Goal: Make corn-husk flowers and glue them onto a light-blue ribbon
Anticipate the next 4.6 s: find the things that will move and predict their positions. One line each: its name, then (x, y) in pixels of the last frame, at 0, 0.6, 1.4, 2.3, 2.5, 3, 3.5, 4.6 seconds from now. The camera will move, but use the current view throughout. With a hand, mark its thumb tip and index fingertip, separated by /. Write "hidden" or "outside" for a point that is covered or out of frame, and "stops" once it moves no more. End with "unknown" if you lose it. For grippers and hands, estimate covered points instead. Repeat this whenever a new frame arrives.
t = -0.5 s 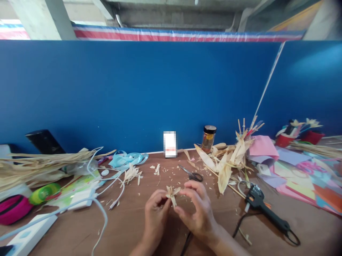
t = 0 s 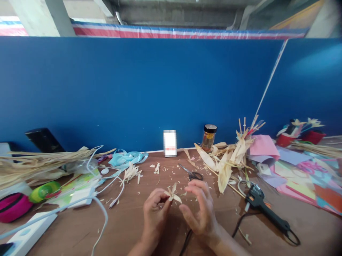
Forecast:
small corn-husk flower: (173, 196) (173, 195) (174, 197) (175, 197) (173, 194) (173, 194) (173, 194) (178, 200)
left hand: (171, 197)/(172, 202) (173, 197)/(173, 202) (174, 198)/(173, 204) (177, 200)/(176, 208) (173, 196)/(174, 200) (174, 196)/(178, 195) (174, 196)/(177, 195) (178, 201)/(183, 201)
right hand: (183, 203)/(185, 190) (183, 203)/(175, 205) (182, 201)/(179, 199) (182, 200)/(179, 201) (183, 195)/(180, 189) (178, 199)/(176, 195) (177, 199)/(176, 196) (182, 193)/(181, 198)

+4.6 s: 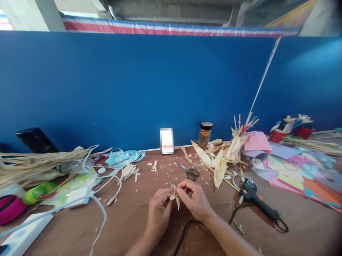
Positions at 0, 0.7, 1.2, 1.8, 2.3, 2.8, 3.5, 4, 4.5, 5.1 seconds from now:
small corn-husk flower: (175, 196) (174, 194) (171, 191) (170, 186) (169, 187) (171, 188) (170, 189) (168, 187) (168, 186) (167, 184)
left hand: (175, 197)/(180, 197) (174, 196)/(177, 200) (172, 194)/(175, 193) (173, 193)/(174, 192) (173, 193)/(174, 193) (174, 193)/(176, 194) (173, 193)/(174, 200) (171, 191)/(174, 194) (170, 191)/(174, 194) (169, 189)/(172, 192)
right hand: (179, 189)/(178, 194) (180, 187)/(180, 193) (176, 193)/(174, 192) (175, 192)/(174, 194) (177, 193)/(176, 197) (178, 193)/(176, 198) (176, 189)/(175, 193) (176, 193)/(170, 193) (177, 193)/(170, 193) (178, 191)/(172, 190)

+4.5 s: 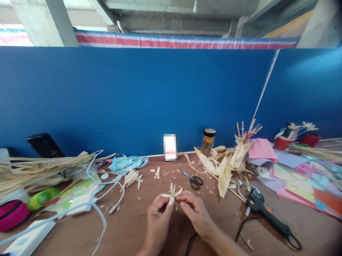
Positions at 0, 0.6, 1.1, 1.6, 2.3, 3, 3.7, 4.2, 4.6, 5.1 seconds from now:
left hand: (174, 200)/(178, 204) (173, 198)/(176, 200) (174, 199)/(176, 201) (176, 199)/(177, 201) (177, 200)/(181, 203) (177, 201)/(179, 201) (177, 201)/(179, 202) (177, 202)/(179, 206) (176, 202)/(176, 208) (173, 200)/(170, 206)
right hand: (181, 202)/(174, 202) (182, 200)/(176, 199) (179, 201)/(175, 199) (179, 200)/(178, 206) (182, 203)/(181, 208) (181, 202)/(181, 208) (182, 203)/(181, 209) (181, 204)/(181, 210) (181, 204)/(179, 208) (184, 202)/(178, 200)

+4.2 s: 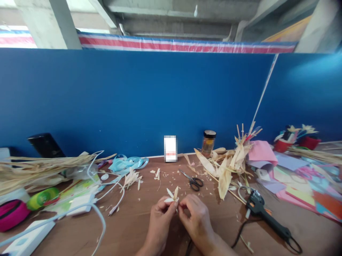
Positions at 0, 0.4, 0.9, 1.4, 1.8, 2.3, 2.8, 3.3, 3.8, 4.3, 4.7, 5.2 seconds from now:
small corn-husk flower: (174, 198) (174, 197) (171, 196) (172, 197) (173, 197) (175, 197) (177, 201) stops
left hand: (177, 204)/(179, 207) (177, 204)/(176, 209) (174, 201)/(170, 208) (174, 200)/(172, 207) (177, 203)/(177, 201) (179, 203)/(178, 206) (177, 205)/(178, 213) (177, 206)/(179, 213) (177, 207)/(179, 214) (179, 206)/(179, 214) (177, 205)/(179, 212) (180, 207)/(180, 214)
right hand: (181, 205)/(181, 211) (181, 206)/(179, 210) (184, 204)/(178, 202) (182, 203)/(177, 200) (180, 204)/(176, 203) (180, 204)/(177, 207) (184, 199)/(182, 194) (182, 198)/(182, 203) stops

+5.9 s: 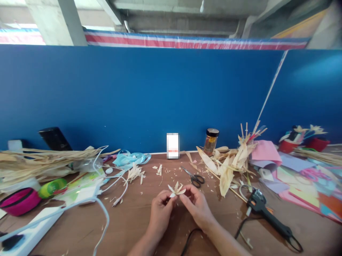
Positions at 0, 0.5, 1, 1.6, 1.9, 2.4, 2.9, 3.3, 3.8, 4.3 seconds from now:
small corn-husk flower: (176, 191) (177, 194) (176, 195) (174, 195) (173, 193) (172, 190) (173, 191) (172, 191) (171, 191) (169, 188)
left hand: (176, 196)/(177, 203) (176, 198)/(177, 204) (176, 199)/(176, 205) (177, 199)/(175, 201) (177, 199)/(175, 200) (178, 198)/(178, 198) (178, 198)/(178, 199) (176, 197)/(177, 195) (176, 196)/(176, 195) (173, 193)/(173, 195)
right hand: (181, 194)/(181, 193) (182, 195)/(185, 202) (181, 196)/(185, 203) (179, 201)/(178, 197) (179, 198)/(177, 200) (179, 200)/(180, 205) (180, 201)/(182, 207) (180, 201)/(180, 205) (179, 202)/(180, 205) (178, 203)/(177, 204)

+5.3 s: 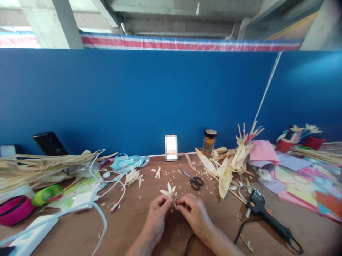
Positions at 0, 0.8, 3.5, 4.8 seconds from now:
small corn-husk flower: (170, 193) (174, 197) (165, 188) (152, 186)
left hand: (174, 199)/(174, 201) (174, 200)/(175, 204) (167, 190)/(167, 196) (137, 194)/(140, 190)
right hand: (177, 206)/(176, 209) (177, 205)/(179, 202) (188, 225)/(185, 222) (193, 197)/(191, 192)

